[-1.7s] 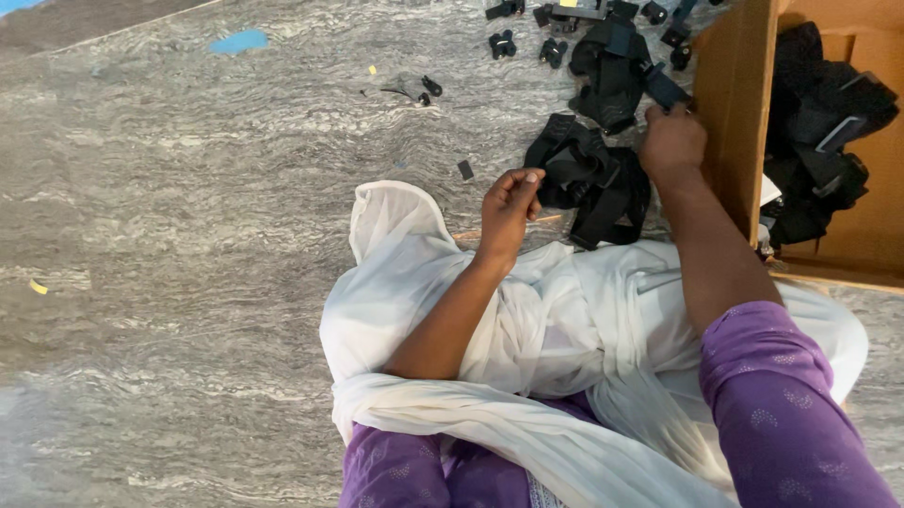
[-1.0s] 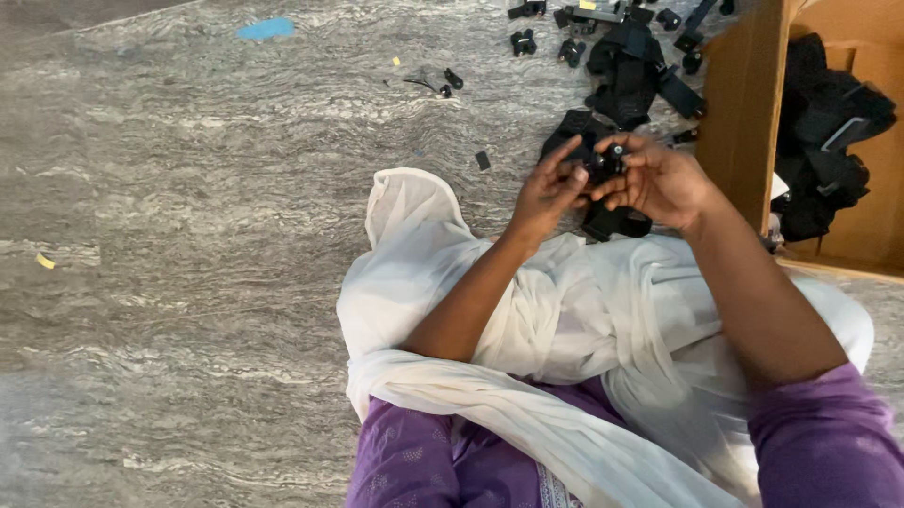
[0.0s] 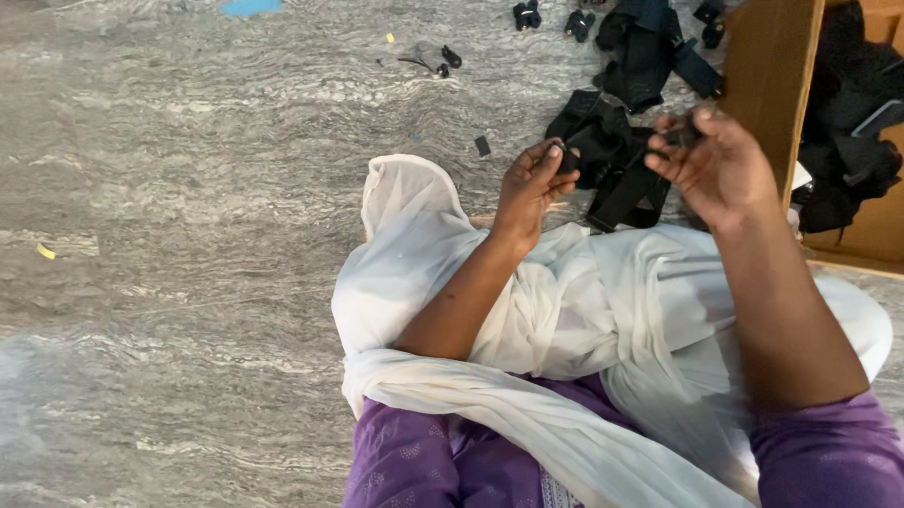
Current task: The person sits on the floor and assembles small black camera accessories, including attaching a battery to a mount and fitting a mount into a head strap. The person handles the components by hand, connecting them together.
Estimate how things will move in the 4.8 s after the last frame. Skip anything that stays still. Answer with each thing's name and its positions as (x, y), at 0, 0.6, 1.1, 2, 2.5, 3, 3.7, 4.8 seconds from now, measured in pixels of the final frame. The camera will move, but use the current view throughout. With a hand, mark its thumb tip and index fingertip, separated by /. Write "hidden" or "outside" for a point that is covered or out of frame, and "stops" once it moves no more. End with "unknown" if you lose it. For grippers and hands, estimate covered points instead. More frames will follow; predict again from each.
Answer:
small black mount with metal screw: (562, 157) (574, 172) (571, 161) (540, 171) (545, 176) (565, 177) hidden hidden
small black mount adapter: (681, 135) (676, 142) (635, 146) (588, 172) (585, 175) (608, 178) (586, 181) hidden
left hand: (554, 154)/(559, 149) (591, 181)/(582, 152) (576, 168)/(571, 147) (574, 169)/(557, 152) (560, 163)/(568, 165) (574, 180)/(564, 155) (555, 165)/(564, 143) (541, 159)/(564, 164)
right hand: (700, 119)/(699, 127) (694, 115)/(663, 119) (652, 150)/(635, 121) (593, 171)/(578, 156) (584, 183)/(576, 159) (614, 149)/(602, 161) (576, 185)/(581, 176) (846, 169)/(863, 160)

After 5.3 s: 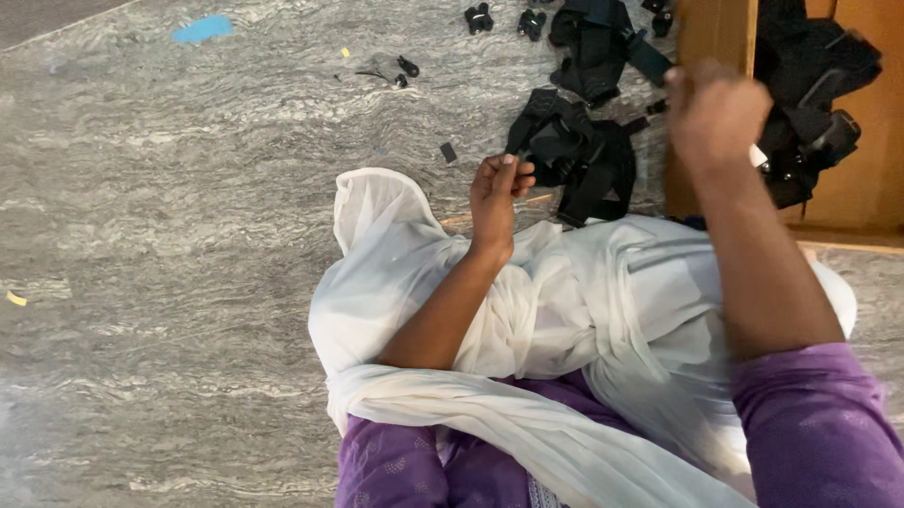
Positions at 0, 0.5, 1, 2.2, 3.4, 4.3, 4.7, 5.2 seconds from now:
small black camera mount piece: (657, 107) (641, 105) (627, 104) (558, 177) (549, 169) (552, 177) (585, 153) hidden
left hand: (508, 159)/(516, 165) (516, 166)/(518, 165) (523, 165)/(523, 163) (534, 167)/(544, 155) (545, 175)/(544, 152) (559, 183)/(551, 173) (516, 161)/(532, 162) (453, 140)/(460, 141)
right hand: (683, 84)/(700, 93) (641, 130)/(646, 109) (622, 111)/(629, 92) (572, 189)/(552, 153) (563, 181)/(566, 159) (568, 172)/(554, 169) (605, 157)/(605, 147) (770, 127)/(783, 122)

